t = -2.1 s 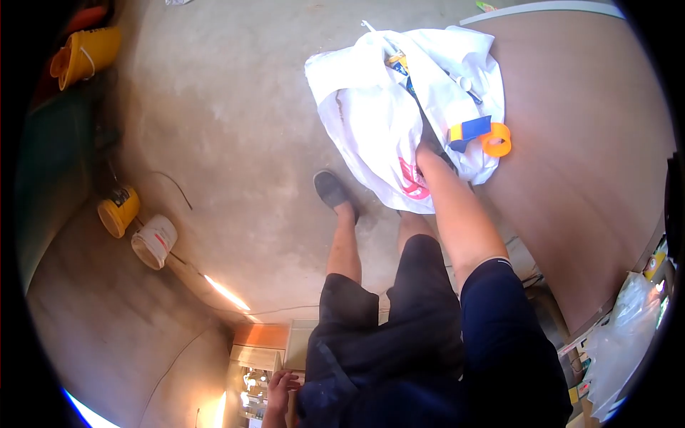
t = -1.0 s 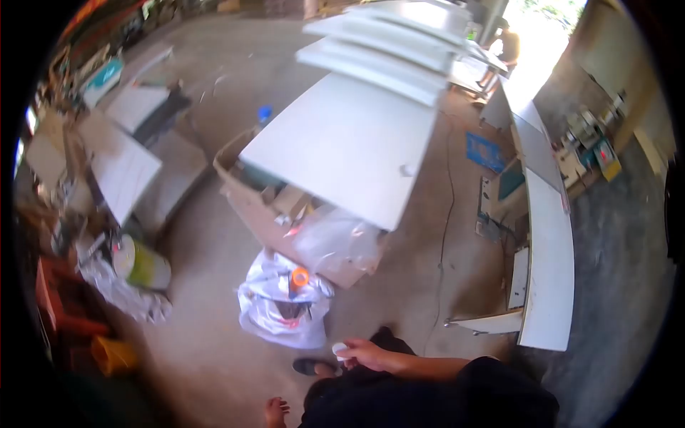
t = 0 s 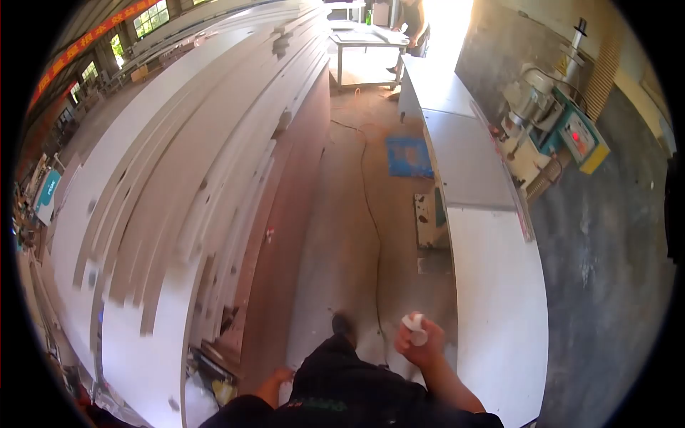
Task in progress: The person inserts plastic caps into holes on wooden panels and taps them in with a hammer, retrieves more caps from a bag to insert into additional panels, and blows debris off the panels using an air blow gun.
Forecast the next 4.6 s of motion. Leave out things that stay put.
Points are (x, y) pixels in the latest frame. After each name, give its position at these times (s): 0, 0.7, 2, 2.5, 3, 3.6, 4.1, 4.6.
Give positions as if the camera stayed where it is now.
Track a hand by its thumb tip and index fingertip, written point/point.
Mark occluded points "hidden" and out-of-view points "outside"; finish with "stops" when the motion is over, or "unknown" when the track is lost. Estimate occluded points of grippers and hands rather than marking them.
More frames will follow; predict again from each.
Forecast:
white round plastic caps: (414, 327) (404, 93) (377, 28) (361, 27) (348, 29) (347, 30) (347, 30) (366, 34)
left hand: (296, 372)/(295, 374) (314, 205)/(313, 209) (341, 83)/(341, 86) (337, 48)/(338, 50) (354, 57)/(356, 60) (357, 49)/(359, 52) (352, 49)/(354, 53) (352, 51)/(353, 54)
right hand: (427, 319)/(417, 322) (409, 92)/(405, 93) (377, 29)/(377, 30) (361, 28)/(361, 28) (348, 31)/(348, 31) (349, 32)/(347, 33) (349, 32)/(347, 33) (364, 34)/(366, 35)

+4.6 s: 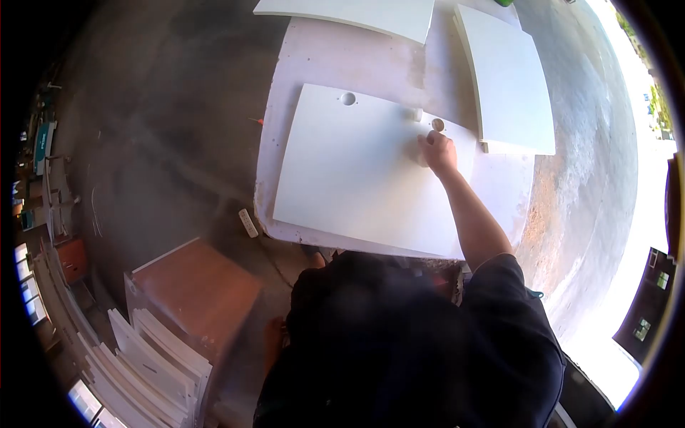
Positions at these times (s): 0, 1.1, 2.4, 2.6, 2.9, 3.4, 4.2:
white round plastic caps: (424, 153) (431, 160) (360, 167) (304, 183) (250, 191) (277, 63) outside
white round plastic cap: (414, 114) (439, 124) hidden hidden hidden hidden hidden
left hand: (279, 316)/(282, 318) (275, 312)/(277, 313) (249, 295)/(253, 296) (230, 273)/(234, 274) (190, 245)/(193, 245) (176, 243)/(181, 244) (142, 162)/(145, 167)
right hand: (423, 135)/(430, 139) (445, 134)/(440, 128) (353, 175)/(360, 159) (296, 188)/(302, 178) (242, 192)/(249, 187) (215, 127)/(225, 129) outside

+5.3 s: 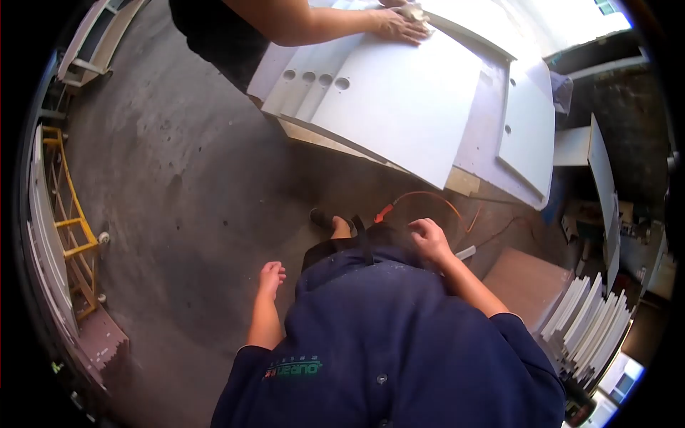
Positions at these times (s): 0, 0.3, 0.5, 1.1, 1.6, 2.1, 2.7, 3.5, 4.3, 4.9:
orange air blow gun: (383, 213) (383, 213) (383, 213) (383, 213) (383, 213) (402, 231) (467, 323) (482, 327) (535, 282) (585, 219)
left hand: (277, 263)/(280, 263) (291, 266)/(292, 265) (315, 273)/(313, 270) (379, 247)/(375, 242) (377, 235)/(367, 230) (396, 244)/(395, 247) (475, 344)/(468, 351) (448, 320)/(439, 313) (465, 323)/(457, 319) (438, 294)/(430, 287)
right hand: (414, 234)/(412, 227) (447, 289)/(447, 286) (442, 318)/(440, 315) (393, 358)/(392, 359) (388, 339)/(396, 335) (390, 335)/(397, 333) (468, 314)/(484, 305) (485, 344)/(486, 333) (524, 308)/(518, 298) (555, 322)/(552, 309)

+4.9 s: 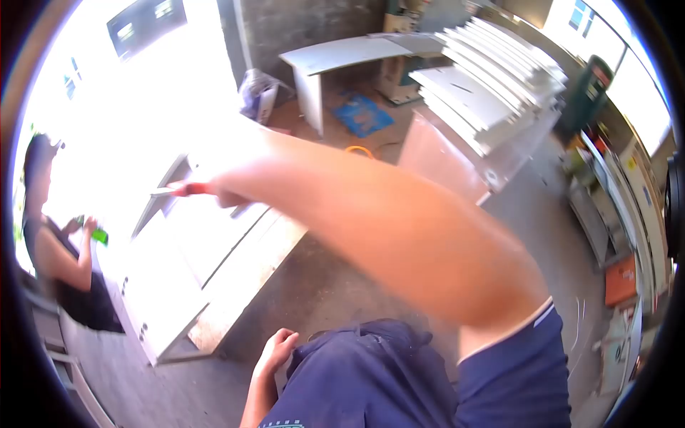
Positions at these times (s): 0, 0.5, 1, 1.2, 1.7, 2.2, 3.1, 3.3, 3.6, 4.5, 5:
orange air blow gun: (193, 189) (354, 311) (343, 328) (342, 328) (338, 329) (334, 327) (357, 317) (378, 310) (397, 301) (413, 320) (363, 346)
left hand: (296, 335)/(294, 336) (276, 314)/(273, 313) (279, 307)/(273, 305) (280, 308)/(276, 306) (286, 310)/(284, 310) (272, 308)/(278, 312) (286, 326)/(290, 331) (298, 348)/(300, 348) (302, 360)/(301, 356) (298, 372)/(299, 372) (306, 398)/(308, 400)
right hand: (301, 234)/(282, 239) (366, 326)/(354, 327) (360, 330)/(354, 329) (360, 328)/(358, 327) (355, 329)/(352, 327) (351, 327)/(350, 326) (373, 315)/(374, 314) (397, 308)/(394, 306) (407, 304)/(420, 301) (437, 313)/(436, 310) (386, 342)/(387, 340)

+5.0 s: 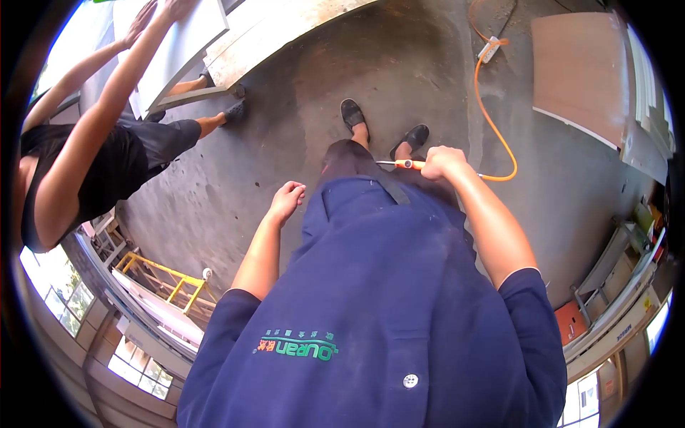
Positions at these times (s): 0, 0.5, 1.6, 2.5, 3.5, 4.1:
orange air blow gun: (410, 165) (424, 161) (371, 165) (325, 138) (303, 108) (290, 143)
left hand: (304, 187)/(305, 189) (310, 191)/(311, 193) (286, 108)/(293, 118) (267, 80)/(270, 91) (272, 81)/(268, 78) (278, 74)/(273, 67)
right hand: (438, 180)/(437, 175) (441, 174)/(442, 170) (389, 186)/(393, 166) (336, 160)/(343, 141) (322, 122)/(327, 116) (301, 142)/(309, 135)

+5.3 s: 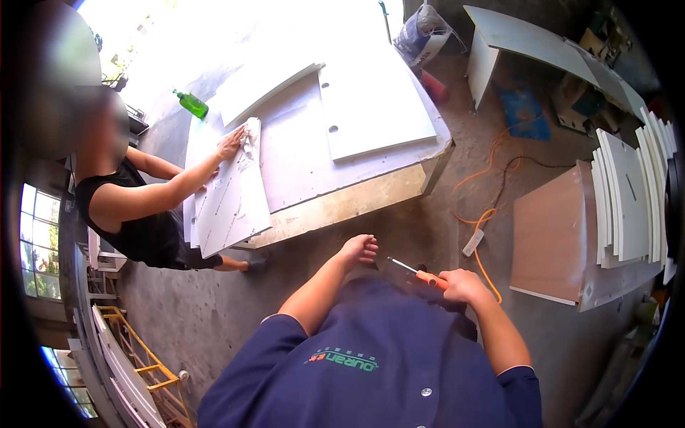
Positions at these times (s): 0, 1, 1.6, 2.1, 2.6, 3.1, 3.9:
orange air blow gun: (431, 279) (496, 161) (516, 87) (523, 115) hidden hidden hidden
left hand: (372, 237)/(376, 243) (425, 122)/(430, 129) (454, 101)/(461, 106) (452, 86)/(458, 89) (414, 41)/(417, 44) (400, 7)/outside outside
right hand: (448, 292)/(442, 286) (509, 173)/(505, 169) (516, 95)/(518, 100) (532, 125)/(534, 126) (508, 88)/(508, 90) (442, 24)/(441, 26) (441, 9)/(440, 11)

